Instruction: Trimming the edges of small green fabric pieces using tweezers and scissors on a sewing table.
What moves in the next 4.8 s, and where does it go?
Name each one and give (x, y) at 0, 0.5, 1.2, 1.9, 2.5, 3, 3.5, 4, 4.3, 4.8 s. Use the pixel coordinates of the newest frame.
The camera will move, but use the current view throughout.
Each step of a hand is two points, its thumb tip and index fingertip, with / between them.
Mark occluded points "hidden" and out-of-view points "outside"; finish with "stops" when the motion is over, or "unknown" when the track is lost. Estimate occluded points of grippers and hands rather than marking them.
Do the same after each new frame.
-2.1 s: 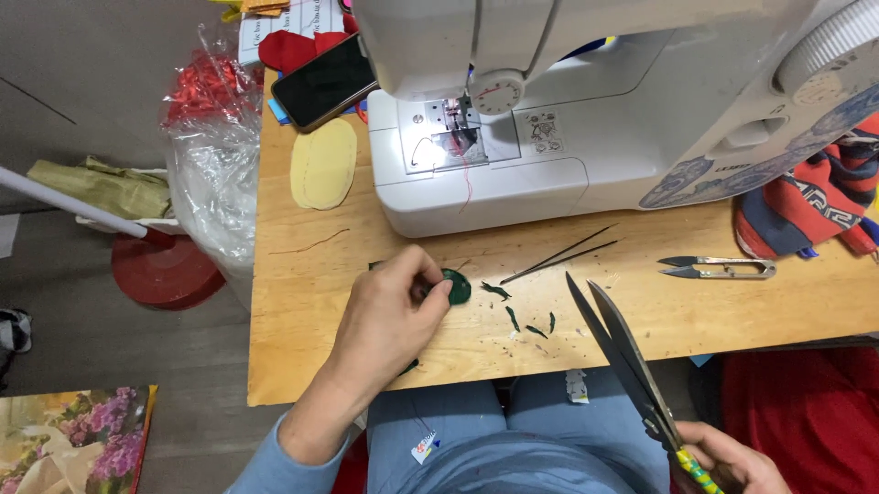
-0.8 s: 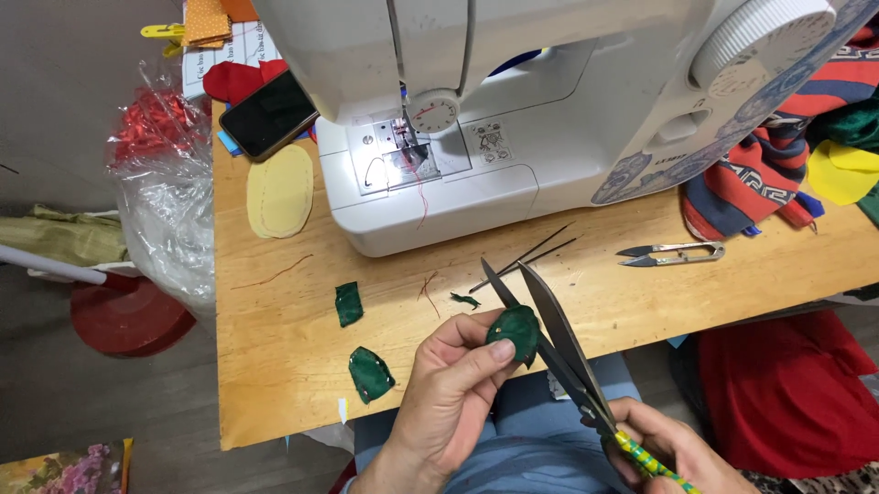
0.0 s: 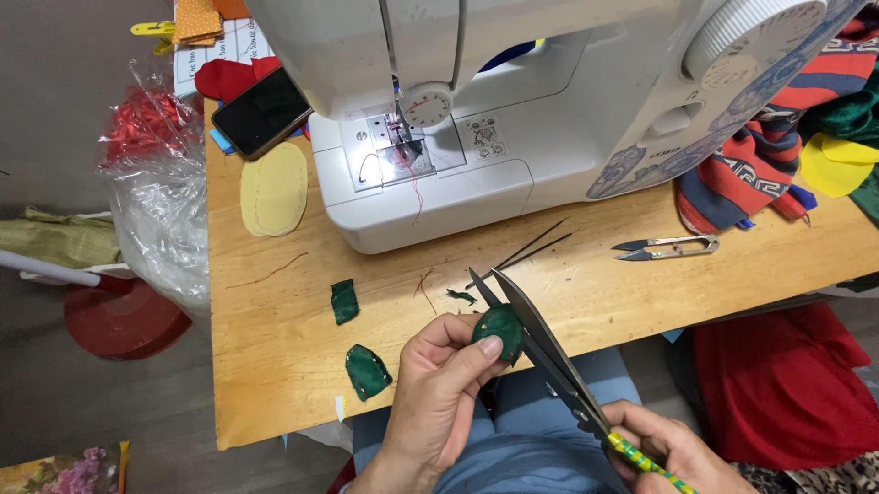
rounded green fabric piece: (499, 332) (500, 338) (495, 337) (481, 337) (473, 334) (472, 335) (465, 336) stops
left hand: (496, 343)/(481, 347) (498, 347)/(484, 348) (493, 346)/(481, 348) (476, 339)/(466, 342) (470, 334)/(459, 336) (472, 336)/(460, 336) (463, 332)/(451, 336) stops
right hand: (631, 476)/(583, 434) (621, 479)/(588, 444) stops

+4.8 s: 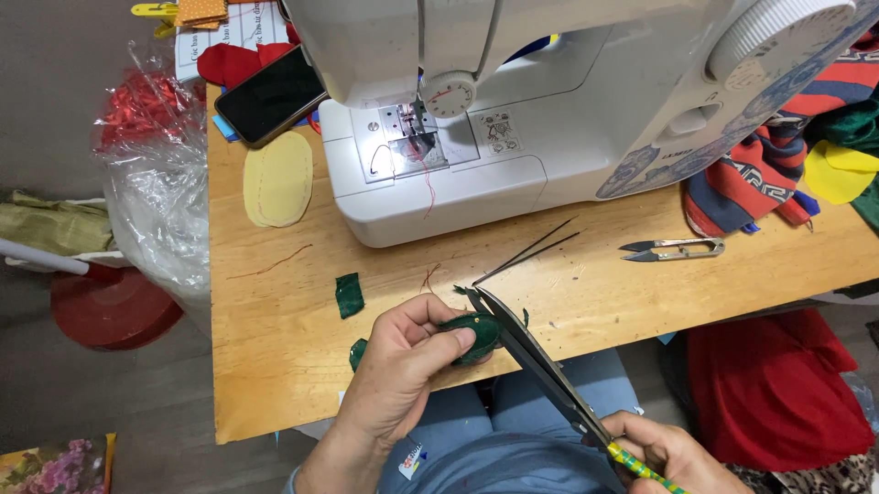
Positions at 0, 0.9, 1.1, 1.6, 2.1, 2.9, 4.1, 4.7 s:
right hand: (623, 483)/(586, 449) (644, 484)/(599, 454) (650, 476)/(601, 447) (634, 474)/(600, 444) (626, 473)/(604, 456) (640, 479)/(599, 445) (631, 471)/(605, 448) (620, 477)/(614, 463)

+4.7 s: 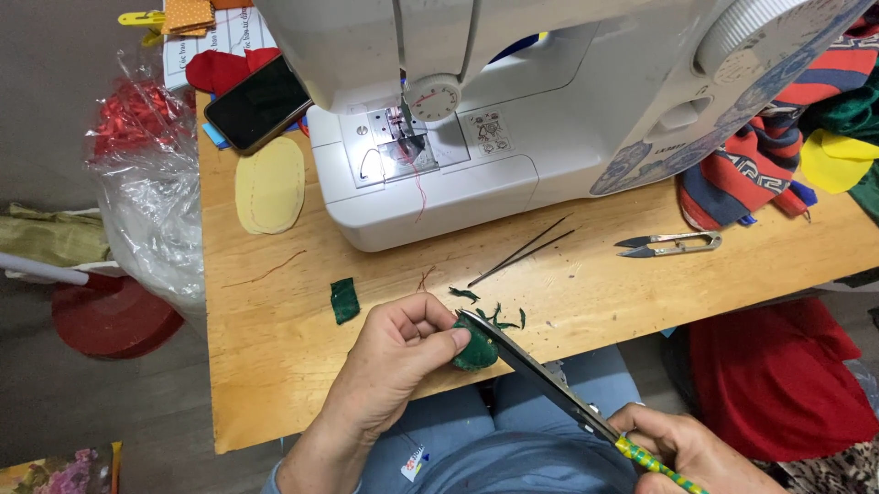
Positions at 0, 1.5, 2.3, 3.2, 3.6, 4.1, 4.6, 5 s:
large scissors with green-yellow handles: (581, 412) (602, 414) (579, 408) (564, 394) (565, 397) (565, 398) (574, 404) (650, 395)
rounded green fabric piece: (475, 344) (471, 323) (482, 300) (476, 299) (476, 299) (477, 298) (478, 297) (437, 322)
left hand: (467, 333)/(454, 336) (470, 318)/(453, 314) (479, 315)/(467, 317) (477, 315)/(463, 321) (472, 314)/(459, 321) (473, 313)/(459, 322) (476, 314)/(463, 320) (426, 325)/(429, 311)
right hand: (621, 475)/(615, 461) (660, 474)/(604, 439) (616, 473)/(576, 428) (594, 468)/(563, 412) (594, 470)/(563, 419) (595, 471)/(561, 425) (618, 468)/(571, 430) (672, 475)/(632, 400)

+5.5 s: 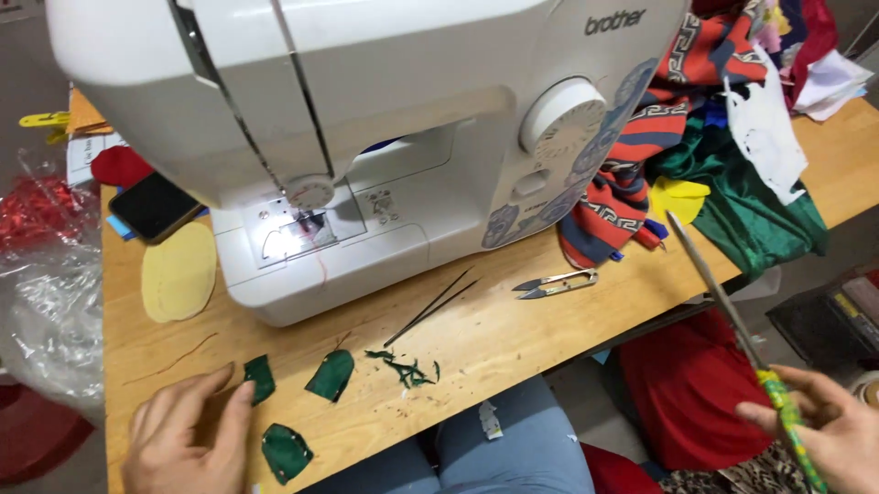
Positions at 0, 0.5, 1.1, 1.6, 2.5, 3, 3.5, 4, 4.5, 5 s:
large scissors with green-yellow handles: (753, 354) (764, 286) (688, 199) (565, 212) stops
rounded green fabric piece: (330, 375) (330, 375) (330, 375) (330, 375) (350, 395) (256, 404) (375, 411) (410, 413) (413, 412) (411, 389)
black tweezers: (430, 307) (430, 307) (430, 307) (430, 307) (442, 329) (351, 420) (600, 367) (459, 352) (454, 366) (461, 397)
left hand: (248, 386)/(232, 367) (228, 391)/(205, 375) (223, 389)/(207, 371) (270, 397)/(271, 394) (332, 398)/(323, 397) (231, 419)/(222, 404) (356, 410)/(359, 384) (398, 414)/(388, 413) (396, 420)/(389, 419) (403, 413)/(393, 409)
right hand: (741, 412)/(765, 372) (780, 349)/(781, 306) (692, 224)/(695, 190) (620, 266)/(610, 265) (422, 361)/(405, 306) (366, 383)/(319, 367) (551, 377)/(533, 379) (415, 410)/(419, 406) (416, 410)/(422, 409) (423, 405)/(425, 403)

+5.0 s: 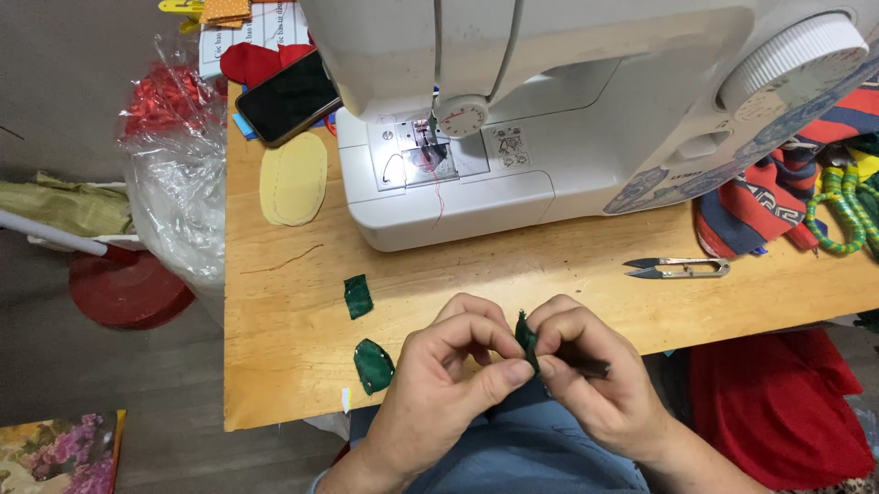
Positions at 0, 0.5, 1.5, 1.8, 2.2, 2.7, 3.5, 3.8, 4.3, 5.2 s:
rounded green fabric piece: (526, 342) (523, 342) (512, 317) (512, 317) (515, 317) (511, 318) (501, 314) (491, 309) (503, 316) (499, 297)
black tweezers: (588, 364) (583, 361) (571, 294) (575, 308) (566, 305) (600, 291) (620, 299) (558, 318) (530, 341) (519, 326)
left hand: (526, 365)/(515, 359) (526, 360)/(513, 360) (505, 331)/(499, 337) (510, 333)/(506, 325) (513, 337)/(508, 336) (507, 336)/(499, 329) (496, 327)/(486, 321) (488, 325)/(478, 318) (492, 335)/(492, 335) (494, 309)/(484, 307)
right hand: (545, 362)/(544, 360) (542, 357)/(544, 355) (523, 333)/(534, 329) (523, 328)/(525, 307) (529, 331)/(537, 321) (541, 324)/(553, 309) (600, 321)/(566, 313) (569, 338)/(537, 291) (540, 359)/(509, 307) (526, 344)/(515, 311)

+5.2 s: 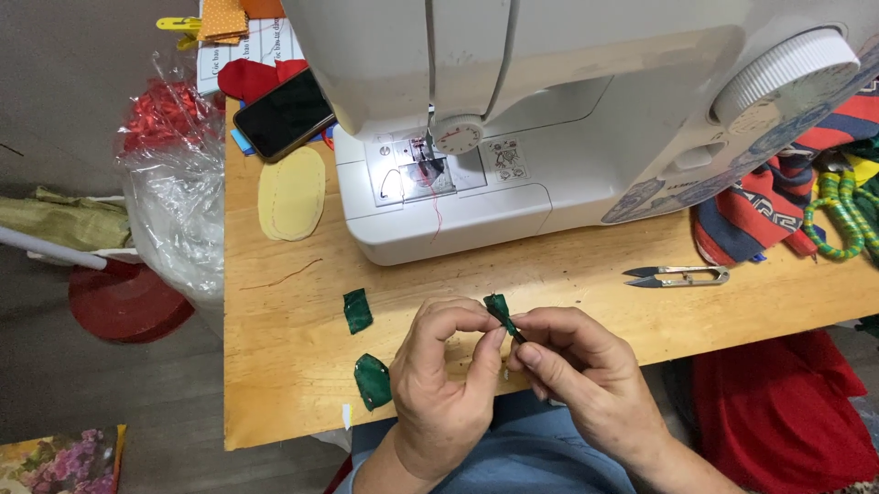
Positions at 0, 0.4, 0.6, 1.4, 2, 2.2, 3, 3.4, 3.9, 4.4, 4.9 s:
rounded green fabric piece: (499, 312) (513, 317) (511, 320) (518, 322) (500, 328) (504, 319) (524, 315) (504, 309) (471, 308) (488, 285) (475, 290)
black tweezers: (519, 339) (530, 340) hidden hidden hidden hidden (537, 355) (518, 344) (495, 332) (511, 322) (502, 331)
left hand: (493, 325)/(484, 324) (520, 348)/(496, 319) (504, 332)/(497, 325) (517, 335)/(512, 335) (521, 336)/(518, 330) (507, 326)/(528, 323) (524, 339)/(519, 338) (507, 322)/(499, 305) (467, 299)/(460, 298) (472, 306)/(470, 270) (474, 292)/(463, 279)
right hand: (526, 358)/(515, 324) (533, 353)/(530, 326) (530, 351)/(530, 328) (534, 351)/(535, 328) (523, 352)/(536, 320) (521, 344)/(513, 314) (533, 331)/(541, 322) (517, 327)/(503, 319) (505, 343)/(483, 350) (520, 339)/(500, 346) (517, 357)/(504, 364)

